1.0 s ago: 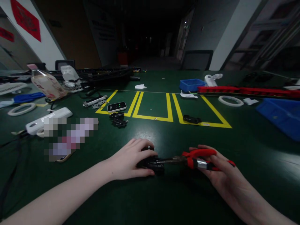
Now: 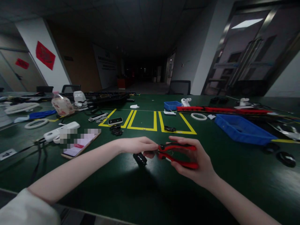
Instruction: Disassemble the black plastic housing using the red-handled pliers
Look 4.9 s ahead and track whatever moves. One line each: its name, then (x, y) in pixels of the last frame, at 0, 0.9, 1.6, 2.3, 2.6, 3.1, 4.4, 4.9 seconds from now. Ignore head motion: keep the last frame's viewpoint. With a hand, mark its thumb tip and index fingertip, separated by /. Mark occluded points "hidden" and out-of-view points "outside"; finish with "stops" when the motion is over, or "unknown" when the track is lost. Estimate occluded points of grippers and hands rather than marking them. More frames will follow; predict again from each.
red-handled pliers: (163, 152) (151, 146) (161, 151) (157, 155) stops
left hand: (162, 146)/(157, 159) (147, 147)/(145, 143) (138, 160)/(143, 151) (141, 161)/(142, 153) (141, 161)/(141, 153) (138, 160)/(140, 151) (137, 159)/(141, 153) (138, 160)/(143, 151)
right hand: (173, 161)/(176, 141) (152, 156)/(150, 140) (161, 157)/(161, 144) (158, 159)/(157, 148) (158, 159)/(157, 149) stops

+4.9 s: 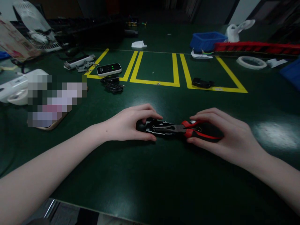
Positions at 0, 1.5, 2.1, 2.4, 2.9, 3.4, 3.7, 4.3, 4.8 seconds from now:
red-handled pliers: (188, 129) (190, 127) (189, 130) (193, 131) (195, 134) (195, 134) (194, 134) (196, 134) (197, 134)
left hand: (155, 137)/(163, 121) (154, 134)/(160, 123) (152, 143)/(157, 124) (154, 149)/(157, 127) (156, 150)/(157, 129) stops
right hand: (189, 138)/(189, 121) (191, 135)/(193, 120) (190, 138)/(190, 123) (193, 139)/(194, 124) (193, 141)/(193, 126) (192, 142)/(193, 127) (192, 142)/(192, 126) (194, 142)/(194, 126) (196, 143)/(195, 126)

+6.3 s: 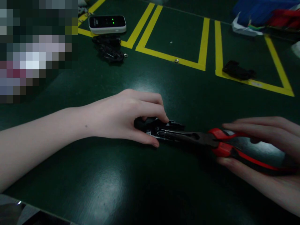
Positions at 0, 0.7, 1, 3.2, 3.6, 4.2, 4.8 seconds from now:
red-handled pliers: (220, 142) hidden hidden (214, 113) stops
black plastic housing: (159, 129) (160, 131) (157, 129) (164, 126) (162, 128) (157, 133) (155, 136)
left hand: (156, 141)/(166, 127) (160, 139)/(164, 135) (161, 136)/(168, 134) unknown

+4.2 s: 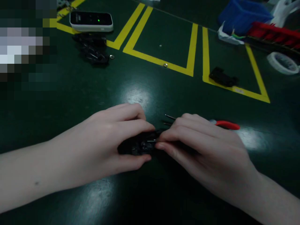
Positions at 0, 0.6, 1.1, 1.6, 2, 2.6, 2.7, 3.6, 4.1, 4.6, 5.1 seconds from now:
black plastic housing: (141, 144) (140, 146) (139, 147) (142, 154) (143, 154) (144, 148) (144, 150) (147, 158) (149, 164) stops
left hand: (145, 145)/(155, 137) (145, 150)/(151, 143) (144, 150)/(154, 141) (141, 156)/(150, 147) (141, 155)/(151, 144) (144, 152)/(158, 137) (145, 154)/(161, 137) (155, 169)/(168, 135) (159, 174)/(168, 139) (158, 176)/(167, 141) (157, 174)/(168, 140)
right hand: (159, 141)/(161, 146) (154, 145)/(157, 148) (159, 145)/(162, 151) (160, 149)/(163, 159) (162, 154)/(163, 160) (165, 150)/(165, 159) (169, 150)/(168, 160) (172, 184)/(169, 170) (173, 167)/(179, 171) (176, 164)/(180, 179) unknown

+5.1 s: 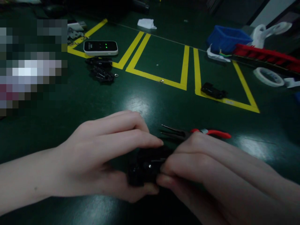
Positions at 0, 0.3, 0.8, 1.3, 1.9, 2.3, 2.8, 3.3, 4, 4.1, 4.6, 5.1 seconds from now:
red-handled pliers: (194, 136) (194, 136) (194, 136) (194, 136) (194, 136) (194, 136) (198, 137) (200, 138) (189, 144) (189, 144) (184, 140) (184, 137)
black plastic housing: (145, 167) (145, 164) (147, 165) (148, 165) (149, 170) (144, 156) (139, 126) (140, 134) (141, 138) stops
left hand: (152, 175)/(161, 147) (155, 178)/(161, 144) (154, 172)/(163, 146) (153, 171)/(163, 144) (164, 185)/(163, 156) (158, 171)/(163, 145) (143, 134)/(146, 118) (148, 140)/(145, 134) (148, 146)/(148, 134) (147, 145)/(149, 133) (144, 146)/(155, 131) (143, 146)/(153, 133)
right hand: (166, 167)/(166, 179) (169, 176)/(164, 186) (174, 177)/(157, 175) (177, 166)/(160, 178) (188, 178)/(171, 172) unknown

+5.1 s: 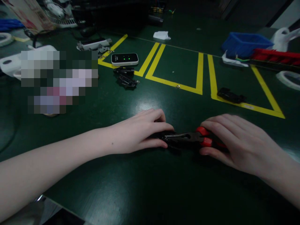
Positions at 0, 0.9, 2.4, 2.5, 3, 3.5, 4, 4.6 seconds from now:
left hand: (165, 144)/(173, 133) (172, 149)/(178, 133) (172, 149)/(177, 132) (171, 149)/(177, 132) (171, 149)/(176, 132) (171, 148)/(177, 134) (171, 148)/(177, 134) (172, 150)/(177, 134)
right hand: (201, 147)/(197, 129) (201, 143)/(198, 124) (202, 140)/(202, 123) (201, 140)/(201, 123) (197, 139)/(199, 122) (201, 139)/(198, 124) (209, 130)/(199, 122) (211, 130)/(202, 122)

